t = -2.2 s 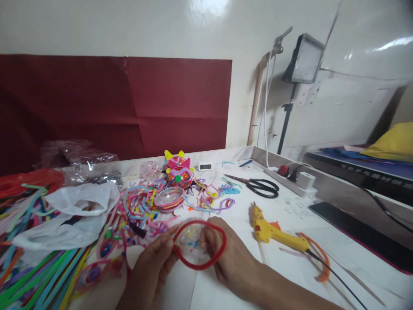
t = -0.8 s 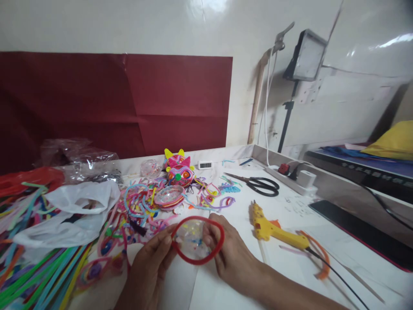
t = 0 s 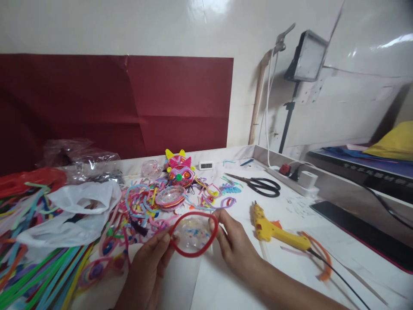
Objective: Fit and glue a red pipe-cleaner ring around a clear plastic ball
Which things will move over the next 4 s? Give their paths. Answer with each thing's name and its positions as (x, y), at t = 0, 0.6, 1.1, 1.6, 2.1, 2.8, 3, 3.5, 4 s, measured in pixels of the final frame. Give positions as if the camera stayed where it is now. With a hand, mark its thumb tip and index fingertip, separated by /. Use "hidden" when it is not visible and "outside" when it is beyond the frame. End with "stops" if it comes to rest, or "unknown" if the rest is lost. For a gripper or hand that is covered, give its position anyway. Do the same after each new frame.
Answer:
red pipe-cleaner ring: (194, 234) (200, 239) (204, 243) (198, 238) (196, 236) (198, 237) (196, 239) (199, 225) (194, 224)
clear plastic ball with colorful beads: (193, 235) (196, 240) (199, 243) (195, 239) (193, 236) (195, 240) (194, 242) (194, 240) (189, 227)
left hand: (173, 234)/(170, 231) (174, 235)/(172, 233) (179, 235)/(175, 232) (177, 235)/(173, 231) (175, 237)/(169, 237) (172, 235)/(175, 231) (167, 234)/(172, 232) (169, 234)/(168, 235) (180, 236)/(174, 239)
right hand: (213, 222)/(214, 231) (207, 230)/(207, 239) (211, 230)/(213, 238) (211, 219)/(217, 225) (209, 269)/(195, 228) (214, 223)/(208, 218) (214, 221)/(209, 216) (216, 212)/(213, 208) (212, 211)/(208, 212)

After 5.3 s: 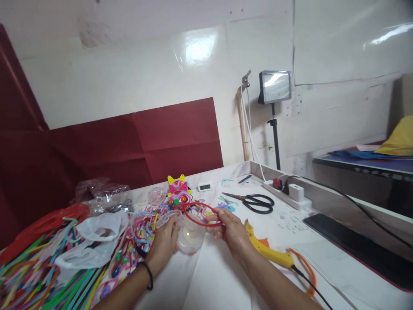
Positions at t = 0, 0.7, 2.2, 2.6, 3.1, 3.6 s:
red pipe-cleaner ring: (201, 214) (197, 225) (190, 264) (192, 252) (195, 252) (195, 254)
clear plastic ball with colorful beads: (190, 235) (185, 251) (186, 280) (189, 253) (191, 250) (192, 251)
left hand: (179, 227)/(182, 229) (168, 254)/(171, 244) (173, 268)/(180, 264) (177, 256)/(178, 247) (175, 250)/(179, 241) (172, 246)/(184, 242)
right hand: (215, 208)/(213, 210) (211, 219)/(208, 219) (197, 250)/(200, 241) (200, 240)/(202, 234) stops

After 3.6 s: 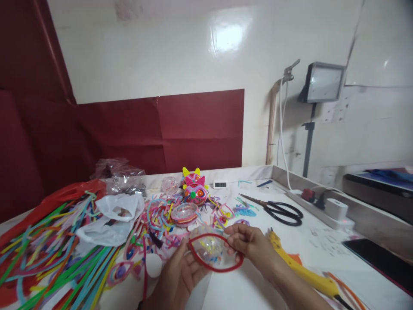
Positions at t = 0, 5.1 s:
red pipe-cleaner ring: (216, 252) (221, 263)
left hand: (191, 238)/(201, 236) (194, 243)/(200, 249)
right hand: (224, 238)/(226, 234) (197, 213)/(201, 221)

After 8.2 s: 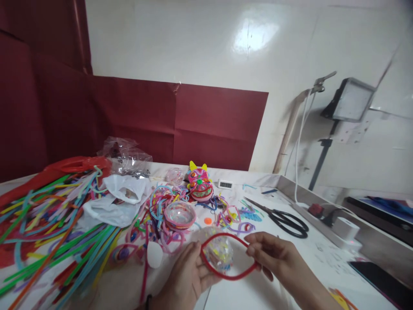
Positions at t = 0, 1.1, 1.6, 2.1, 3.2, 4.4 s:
red pipe-cleaner ring: (230, 256) (235, 266) (236, 268) (237, 270) (235, 285) (230, 261)
clear plastic ball with colorful beads: (217, 251) (221, 258) (221, 259) (221, 260) hidden (219, 253)
left hand: (199, 241)/(209, 240) (202, 247)/(215, 246) (202, 242)/(219, 242) (205, 247)/(211, 247) unknown
right hand: (243, 247)/(244, 246) (254, 256)/(256, 255) (255, 259)/(255, 258) (255, 262)/(257, 262) (238, 296)/(236, 287) (237, 277)/(232, 279)

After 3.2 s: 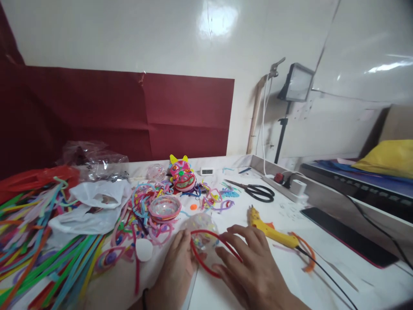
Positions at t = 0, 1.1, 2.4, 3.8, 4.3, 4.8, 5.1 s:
red pipe-cleaner ring: (216, 253) (213, 236) (211, 237) (205, 230) (204, 229) stops
right hand: (219, 260)/(217, 254) (219, 246)/(214, 249) (225, 234)/(220, 235) (226, 241)/(222, 244) (223, 241)/(219, 241) (226, 235)/(221, 236) (224, 234)/(222, 236)

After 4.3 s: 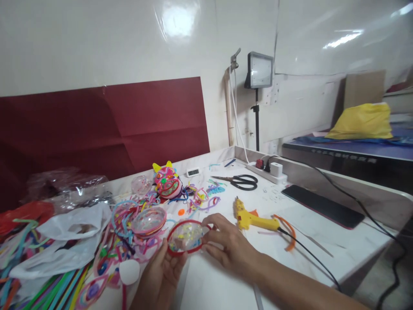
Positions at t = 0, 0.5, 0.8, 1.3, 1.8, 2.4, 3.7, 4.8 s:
red pipe-cleaner ring: (187, 237) (186, 236) (185, 235) (185, 235) (186, 237) (187, 236) (185, 238) (180, 233)
left hand: (171, 242)/(172, 236) (168, 243)/(169, 235) (168, 244)/(169, 233) (168, 243)/(169, 230) (168, 244)/(170, 232) (167, 245)/(170, 239) (168, 242)/(168, 236) (164, 243)/(165, 229)
right hand: (204, 245)/(201, 246) (206, 238)/(202, 241) (204, 238)/(203, 240) (204, 239)/(205, 238) (203, 243)/(207, 236) (202, 240)/(208, 232) (200, 236)/(203, 231) (195, 229)/(201, 229)

